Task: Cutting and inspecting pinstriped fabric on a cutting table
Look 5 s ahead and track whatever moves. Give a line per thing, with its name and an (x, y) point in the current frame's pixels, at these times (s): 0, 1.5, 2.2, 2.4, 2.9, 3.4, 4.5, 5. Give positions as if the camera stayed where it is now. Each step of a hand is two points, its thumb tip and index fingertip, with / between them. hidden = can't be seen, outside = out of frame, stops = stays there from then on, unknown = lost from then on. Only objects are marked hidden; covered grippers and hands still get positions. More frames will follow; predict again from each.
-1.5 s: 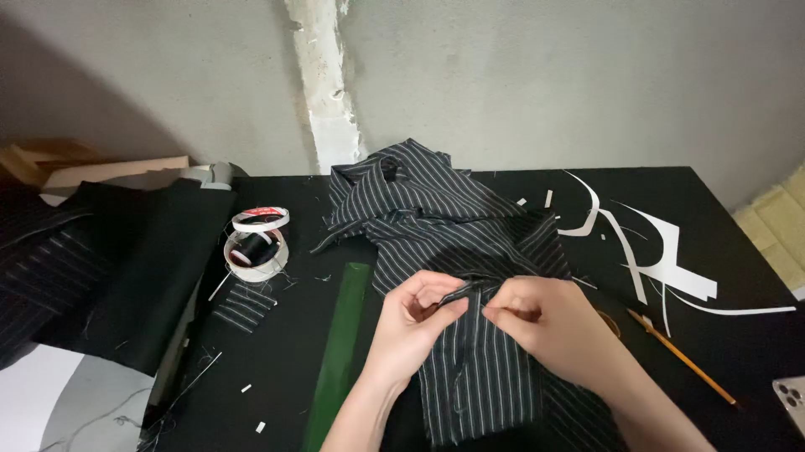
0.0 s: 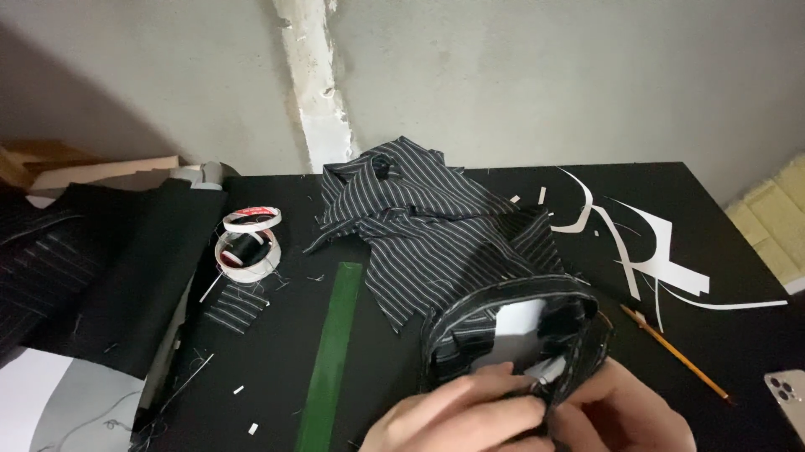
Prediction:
pinstriped fabric pouch: (509, 339) (494, 337) (448, 344) (448, 353) (441, 358) (435, 354) (440, 343) (456, 353)
sewing needle with thread: hidden hidden hidden hidden hidden hidden (479, 350) (572, 288)
left hand: (504, 424)/(536, 399) (497, 427)/(523, 415) (463, 438)/(461, 448) outside outside (442, 445)/outside (463, 392)/(464, 403) (436, 369)/(454, 397)

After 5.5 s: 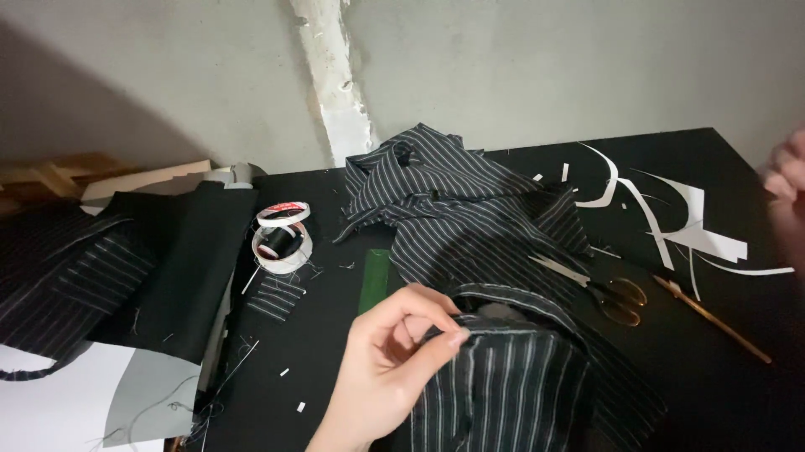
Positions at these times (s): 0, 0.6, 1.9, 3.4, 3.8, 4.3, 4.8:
pinstriped fabric pouch: (501, 374) (466, 292) (434, 305) stops
sewing needle with thread: hidden hidden (613, 320) (496, 400) (478, 396) (543, 391) (519, 391)
left hand: (461, 336)/(453, 336) (459, 350)/(479, 355) (462, 371)/(464, 371) (466, 398)/(479, 383) (466, 398)/(472, 380) (466, 394)/(460, 392) (462, 389)/(469, 395)

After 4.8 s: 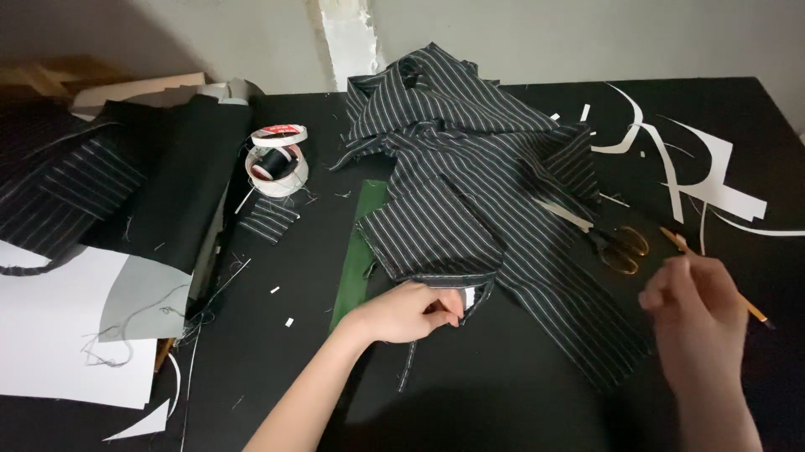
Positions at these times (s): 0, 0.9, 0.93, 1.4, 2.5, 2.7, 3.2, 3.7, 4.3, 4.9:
sewing needle with thread: (507, 323) (463, 318) (463, 318) (461, 308) (639, 251) (647, 263) hidden hidden hidden hidden
left hand: (451, 316)/(457, 322) (444, 314)/(454, 320) (444, 314)/(453, 321) (452, 317)/(451, 322) (444, 309)/(456, 316) (444, 313)/(444, 323) (442, 318)/(467, 307) (439, 328)/(448, 328) (431, 318)/(447, 324) (441, 318)/(440, 315)
right hand: (674, 260)/(669, 269) (469, 332)/(471, 316) (469, 332)/(470, 316) (471, 316)/(460, 314) (636, 256)/(631, 263) (645, 270)/(642, 275) (669, 269)/(664, 273) (668, 270)/(665, 276) (671, 268)/(667, 278) (660, 269)/(658, 275)

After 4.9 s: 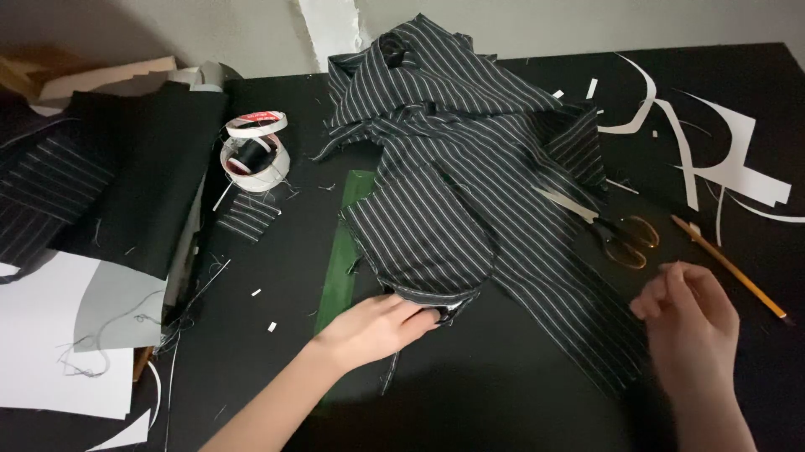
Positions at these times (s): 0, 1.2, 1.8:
left hand: (430, 323)/(428, 320) (425, 322)/(436, 318) (404, 321)/(434, 328)

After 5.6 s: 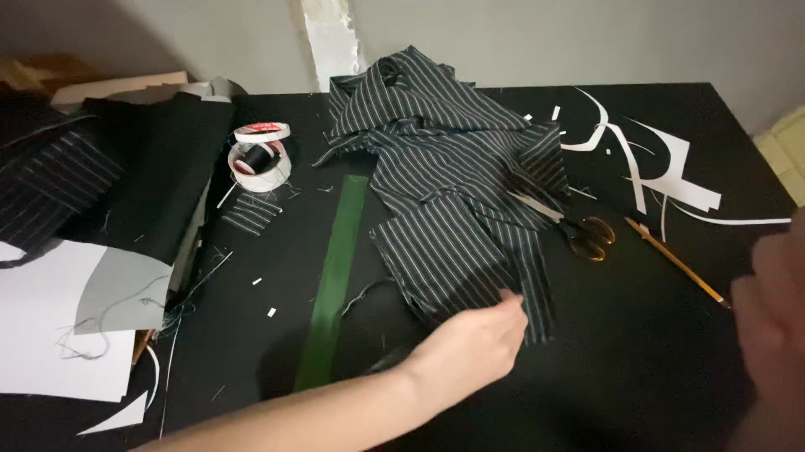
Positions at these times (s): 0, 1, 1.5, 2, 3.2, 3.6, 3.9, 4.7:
pinstriped fabric pouch: (443, 261) (420, 239) (419, 236) stops
sewing needle with thread: hidden (539, 303) (508, 304) (460, 323) (419, 299) (421, 298) (442, 284) (528, 244)
left hand: (495, 346)/(514, 317) (414, 302)/(418, 312) (416, 302)/(407, 306) (413, 291)/(417, 299) (414, 305)/(421, 296) (418, 308)/(421, 292) (419, 308)/(421, 296) (408, 292)/(406, 290)

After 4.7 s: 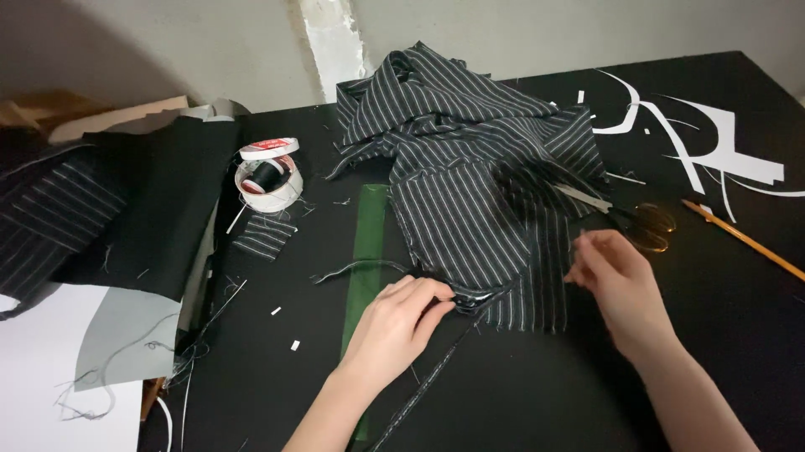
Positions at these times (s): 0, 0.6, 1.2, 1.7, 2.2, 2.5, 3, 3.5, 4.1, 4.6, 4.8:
left hand: (449, 304)/(446, 303) (433, 307)/(455, 307) (461, 304)/(461, 309) (455, 297)/(452, 306) (461, 293)/(464, 298) (482, 291)/(482, 298) (472, 295)/(472, 308) (463, 322)/(462, 330) (462, 328)/(461, 331) stops
right hand: (584, 243)/(575, 249) (569, 253)/(559, 258) (505, 313)/(502, 297) (495, 319)/(490, 298) (486, 314)/(489, 317) (487, 319)/(488, 321) (491, 302)/(523, 318) (501, 307)/(542, 310) (502, 305)/(536, 311) (504, 307)/(533, 318) (502, 309)/(535, 322)

